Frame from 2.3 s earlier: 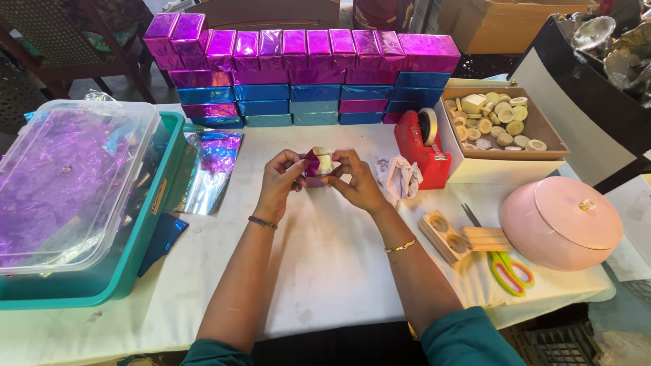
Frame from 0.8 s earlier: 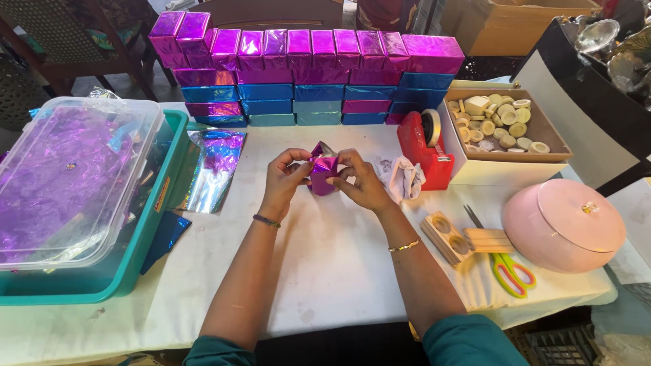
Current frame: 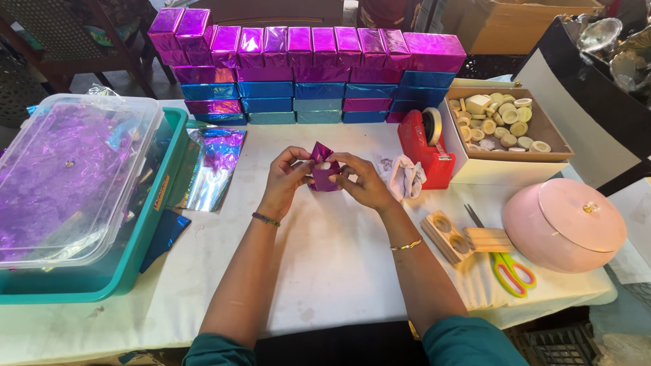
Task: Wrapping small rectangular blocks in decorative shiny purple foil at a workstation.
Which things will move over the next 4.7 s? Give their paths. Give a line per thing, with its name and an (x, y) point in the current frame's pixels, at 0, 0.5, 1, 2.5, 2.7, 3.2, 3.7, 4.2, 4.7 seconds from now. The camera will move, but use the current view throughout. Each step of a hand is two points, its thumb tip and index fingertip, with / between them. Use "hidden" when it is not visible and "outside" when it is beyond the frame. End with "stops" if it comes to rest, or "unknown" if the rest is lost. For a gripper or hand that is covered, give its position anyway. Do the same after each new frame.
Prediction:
left hand: (306, 160)/(307, 156) (319, 163)/(316, 152) (321, 165)/(321, 156) (321, 166)/(318, 152) (319, 166)/(317, 150) (322, 168)/(325, 162) (328, 174)/(326, 159) (308, 158)/(315, 144) (317, 162)/(321, 154)
right hand: (331, 179)/(327, 159) (335, 171)/(346, 152) (334, 176)/(335, 155) (339, 165)/(343, 152) (340, 165)/(335, 154) (341, 164)/(335, 160) (338, 167)/(336, 162) (337, 170)/(336, 164) (337, 169)/(348, 151)

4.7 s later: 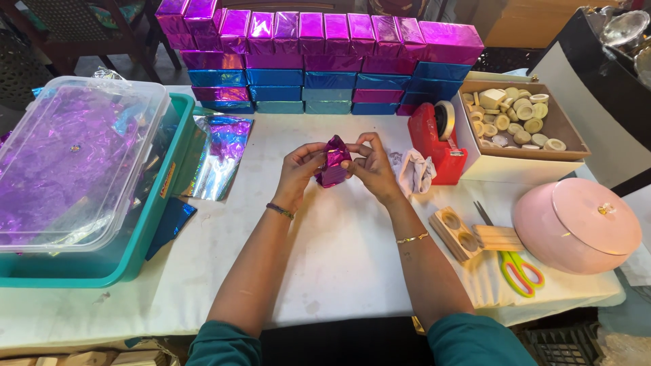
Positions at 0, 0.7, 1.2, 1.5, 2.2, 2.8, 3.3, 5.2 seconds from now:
small block in purple foil: (333, 165) (334, 166) (333, 165) (331, 167) (334, 166) (332, 169) (330, 167) (307, 141)
left hand: (323, 154)/(328, 146) (325, 157)/(326, 147) (324, 156)/(315, 151) (326, 157)/(317, 154) (334, 160)/(332, 156) (333, 162)/(331, 156) (334, 170)/(331, 157) (325, 154)/(329, 145)
right hand: (344, 162)/(356, 144) (348, 169)/(350, 154) (347, 171)/(350, 154) (346, 168)/(340, 159) (342, 161)/(348, 141) (343, 159)/(339, 155) (341, 165)/(336, 154) unknown

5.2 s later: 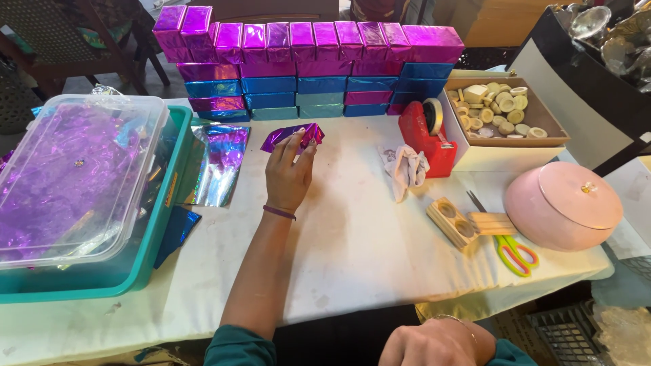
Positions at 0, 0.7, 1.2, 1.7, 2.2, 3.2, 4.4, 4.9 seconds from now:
small block in purple foil: (293, 138) (295, 138) (296, 140) (302, 141) (299, 140) (304, 142) (313, 145) (320, 147)
piece of clear tape: hidden hidden (439, 139) (440, 138) (442, 146) (350, 149) (344, 153) (341, 155)
left hand: (311, 150)/(314, 141) (312, 150)/(314, 140) (310, 152)/(312, 142) (311, 152)/(311, 143) (310, 152)/(310, 143) (319, 155)/(320, 144) (326, 164)/(335, 151) (330, 162)/(334, 151)

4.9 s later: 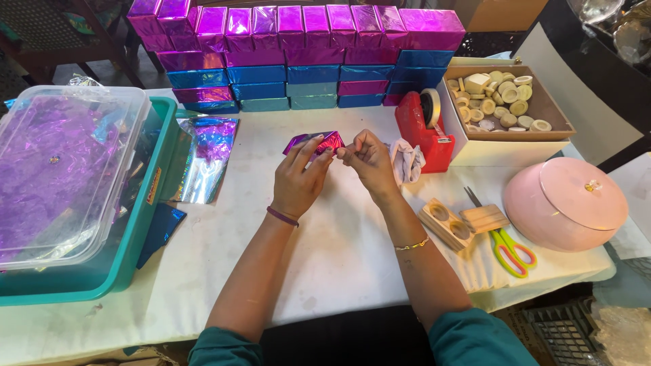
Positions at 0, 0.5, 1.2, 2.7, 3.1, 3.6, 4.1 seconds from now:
small block in purple foil: (315, 144) (326, 148) (333, 155) stops
left hand: (326, 160)/(330, 149) (330, 158)/(329, 146) (332, 156)/(331, 143) (313, 156)/(311, 138) (330, 162)/(322, 151) (328, 157)/(321, 157) (332, 163)/(319, 133)
right hand: (341, 150)/(357, 150) (343, 150)/(357, 150) (346, 149)/(366, 154) (337, 168)/(339, 147) (330, 173)/(342, 144) (324, 178)/(330, 149) (328, 166)/(332, 143)

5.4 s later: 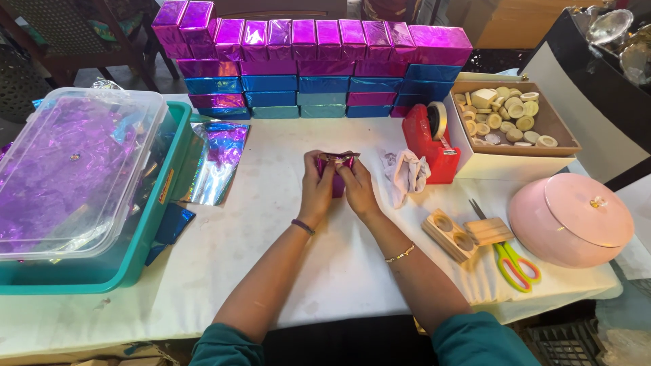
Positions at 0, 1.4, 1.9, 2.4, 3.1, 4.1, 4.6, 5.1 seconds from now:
left hand: (330, 162)/(324, 155) (322, 163)/(319, 134) (306, 154)/(297, 126) (324, 164)/(332, 153) (332, 164)/(338, 158) (339, 168)/(334, 163) stops
right hand: (340, 165)/(334, 161) (330, 173)/(328, 164) (336, 168)/(332, 160) (345, 161)/(340, 148) (345, 161)/(342, 148) (347, 162)/(352, 140) (365, 159)/(356, 152) (353, 160)/(355, 159)

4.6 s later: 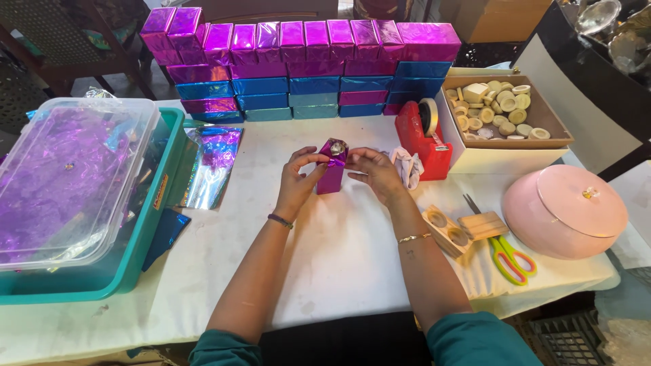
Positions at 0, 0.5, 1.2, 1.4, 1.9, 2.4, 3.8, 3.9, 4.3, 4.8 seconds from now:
right hand: (357, 157)/(348, 150) (345, 158)/(347, 157) (339, 158)/(346, 154) (339, 159)/(336, 152) (330, 162)/(328, 156) (331, 159)/(329, 151) (331, 162)/(329, 158) stops

